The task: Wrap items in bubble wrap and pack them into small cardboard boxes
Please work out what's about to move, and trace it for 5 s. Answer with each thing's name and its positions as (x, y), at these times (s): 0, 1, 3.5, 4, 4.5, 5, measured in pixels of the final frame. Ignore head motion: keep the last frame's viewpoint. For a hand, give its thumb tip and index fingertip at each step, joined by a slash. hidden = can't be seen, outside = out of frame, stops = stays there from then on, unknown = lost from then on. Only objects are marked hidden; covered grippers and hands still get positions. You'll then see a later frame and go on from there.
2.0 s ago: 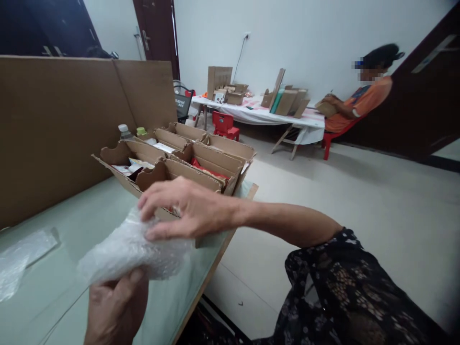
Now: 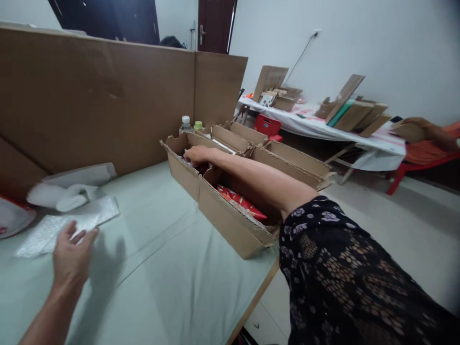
left hand: (97, 225)/(84, 218) (144, 225)/(146, 222) (142, 228)/(143, 226) (143, 227)/(144, 224) (140, 225)/(146, 220) (145, 220)/(147, 218)
right hand: (194, 166)/(188, 164) (212, 140)/(208, 138) unknown

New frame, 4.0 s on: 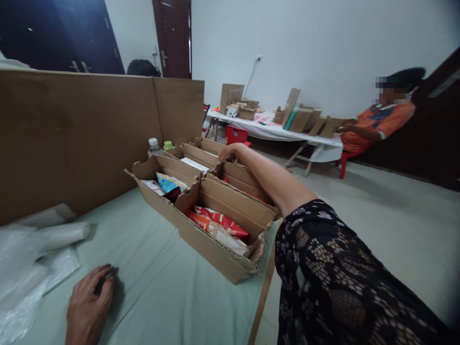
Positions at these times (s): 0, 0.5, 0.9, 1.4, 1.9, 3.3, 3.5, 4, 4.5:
small cardboard box with red snack packets: (219, 230) (219, 230) (219, 230) (219, 230) (219, 230) (219, 230) (219, 230) (199, 290) outside
folded bubble wrap piece: hidden hidden (64, 157) outside stops
left hand: (110, 276)/(113, 270) (107, 274)/(115, 265) (113, 266)/(116, 262) unknown

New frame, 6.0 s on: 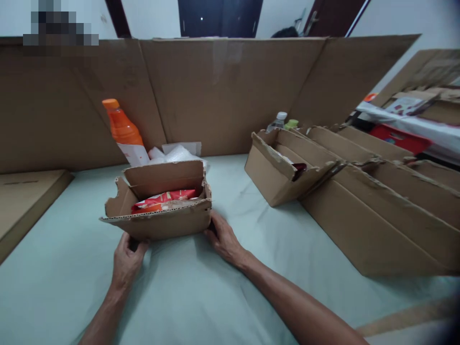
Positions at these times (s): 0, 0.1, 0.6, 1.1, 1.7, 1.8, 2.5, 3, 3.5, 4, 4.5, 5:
small cardboard box with red snack packets: (162, 203) (163, 203) (168, 200) (162, 201) (157, 204) (154, 202) (153, 204) (150, 205) (143, 199) stops
bubble wrap sheet: hidden hidden hidden hidden hidden hidden hidden hidden (179, 156) (182, 137) (223, 237) (223, 237)
left hand: (148, 238)/(142, 233) (148, 238)/(142, 232) (143, 239)/(142, 231) (138, 239)/(140, 228) stops
right hand: (206, 231)/(202, 211) (207, 231)/(202, 211) (208, 227)/(205, 217) (207, 229)/(202, 219) (207, 230)/(198, 218) (207, 230)/(198, 219) (207, 232)/(197, 219) (208, 236)/(198, 226) (201, 166)/(198, 164) (195, 140)/(193, 138) (217, 232)/(213, 216) (203, 218)/(200, 194)

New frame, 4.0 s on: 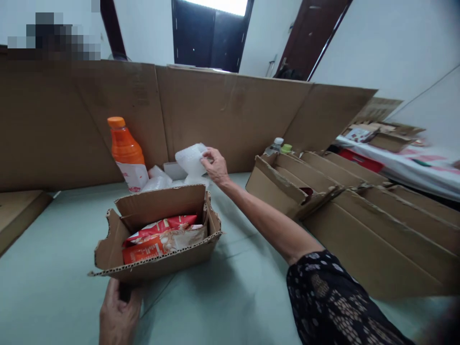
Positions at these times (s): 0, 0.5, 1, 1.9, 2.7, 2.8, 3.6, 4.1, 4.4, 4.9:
bubble wrap sheet: (191, 159) (243, 272) (243, 272) (243, 272) (243, 272) (243, 272) (239, 279) (240, 295) (244, 296) (244, 312)
bubble wrap sheet: hidden hidden hidden (232, 228) (253, 228) (253, 228) (253, 228) (251, 228) (246, 223) (229, 248)
left hand: (140, 282)/(134, 275) (130, 286)/(123, 281) (142, 277)/(121, 252) (121, 294)/(115, 275) (208, 318)/(200, 280) (224, 298)/(211, 257) (233, 309)/(244, 291) (222, 343)/(237, 334) outside/(237, 338) (222, 344)/(237, 339)
right hand: (201, 161)/(200, 159) (230, 263)/(224, 244) (214, 248)/(210, 220) (250, 219)/(252, 230) (259, 247)/(256, 233) (251, 253)/(249, 239) (243, 247)/(243, 242) (276, 259)/(270, 257) (259, 241)/(251, 240) (237, 278)/(234, 280)

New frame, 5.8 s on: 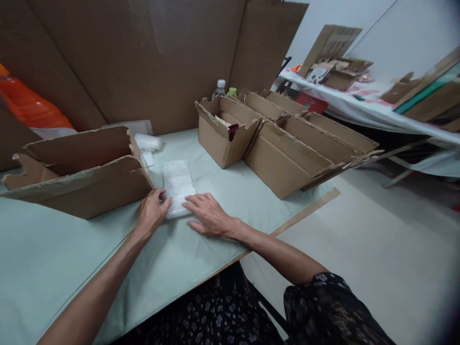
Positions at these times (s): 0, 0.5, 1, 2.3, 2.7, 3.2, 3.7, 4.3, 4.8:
small cardboard box with red snack packets: (83, 174) (83, 174) (83, 174) (83, 174) (97, 170) (82, 212) (86, 225) (89, 219) (87, 217)
bubble wrap sheet: (178, 192) (175, 204) (177, 205) (170, 225) (171, 220) (192, 190) (56, 216) (87, 235) (99, 225)
bubble wrap sheet: (178, 189) (175, 202) (177, 205) (170, 225) (172, 220) (193, 190) (57, 216) (88, 234) (99, 225)
left hand: (169, 198)/(167, 194) (168, 225)/(172, 216) (169, 232)/(178, 219) (170, 230)/(169, 219) (61, 189)/(51, 171) (37, 271)/(45, 263) (37, 295)/(45, 286) (35, 291)/(39, 284) unknown
right hand: (187, 223)/(182, 208) (188, 220)/(181, 214) (189, 221)/(182, 219) (175, 228)/(173, 226) (173, 220)/(182, 222) (195, 192)/(195, 189) (68, 219)/(78, 212) (105, 219)/(110, 223) (155, 199)/(155, 184)

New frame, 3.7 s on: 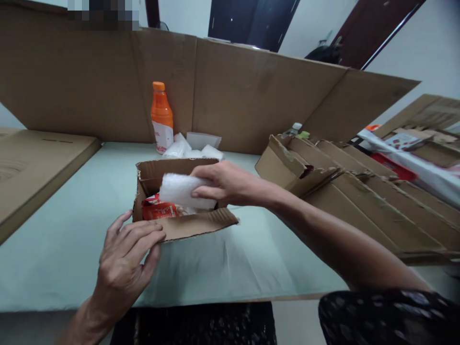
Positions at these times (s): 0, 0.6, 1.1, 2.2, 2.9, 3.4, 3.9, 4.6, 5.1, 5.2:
small cardboard box with red snack packets: (180, 203) (181, 200) (178, 198) (176, 197) (10, 151) (41, 124) (42, 120) hidden hidden hidden
bubble wrap sheet: (185, 191) (174, 211) (183, 207) (183, 207) hidden hidden hidden hidden hidden hidden
bubble wrap sheet: (185, 191) (174, 211) (183, 207) (183, 207) hidden hidden hidden hidden hidden hidden
right hand: (194, 196)/(195, 193) (190, 205)/(189, 209) (233, 206)/(232, 193) (204, 210)/(204, 197) (148, 199)/(146, 180) (152, 198)/(146, 186) (151, 199)/(145, 187) (150, 240)/(151, 226) (179, 278)/(175, 265) (181, 268)/(176, 263)

